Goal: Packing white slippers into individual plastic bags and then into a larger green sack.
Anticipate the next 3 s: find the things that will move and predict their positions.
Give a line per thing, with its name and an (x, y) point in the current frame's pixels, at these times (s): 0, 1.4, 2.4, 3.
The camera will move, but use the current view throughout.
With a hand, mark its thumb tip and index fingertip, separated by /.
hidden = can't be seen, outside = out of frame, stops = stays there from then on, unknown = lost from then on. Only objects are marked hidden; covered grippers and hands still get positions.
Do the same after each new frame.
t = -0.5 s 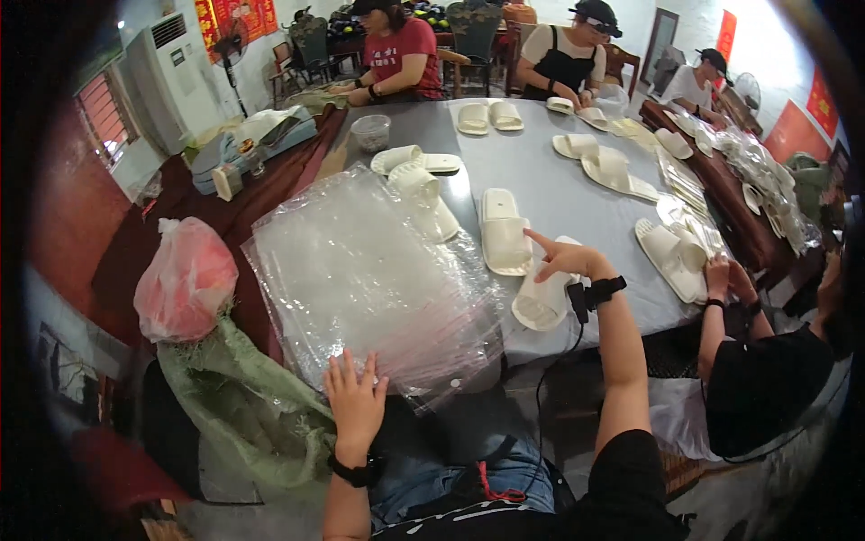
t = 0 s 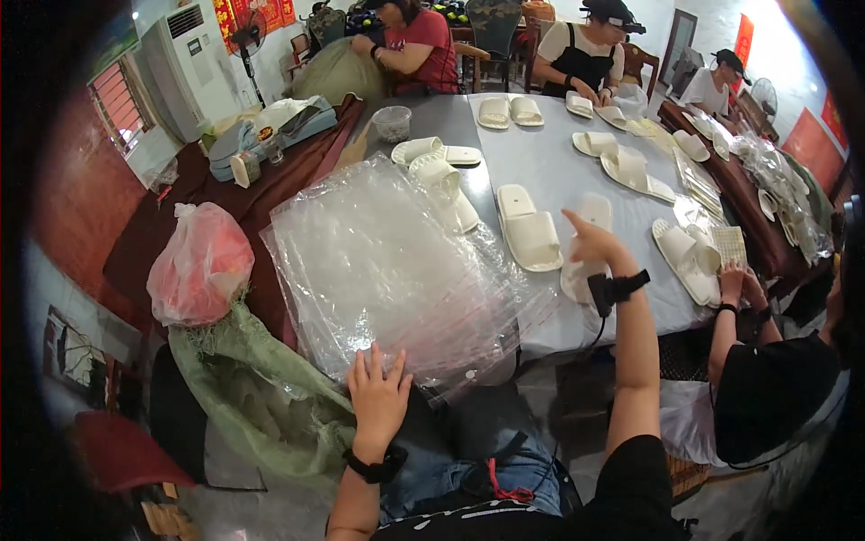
white slipper: (528, 229) (504, 304) (476, 297) (445, 297)
white slipper: (585, 249) (531, 374) (440, 333) (405, 321)
clear plastic bag: (381, 268) (381, 268) (381, 268) (412, 307)
left hand: (409, 378)/(402, 352) (394, 359)/(391, 336) (441, 352)/(447, 319) (372, 376)/(378, 325)
right hand: (569, 262)/(562, 211) (579, 311)/(541, 312) (475, 330)/(460, 302) (443, 289)/(417, 282)

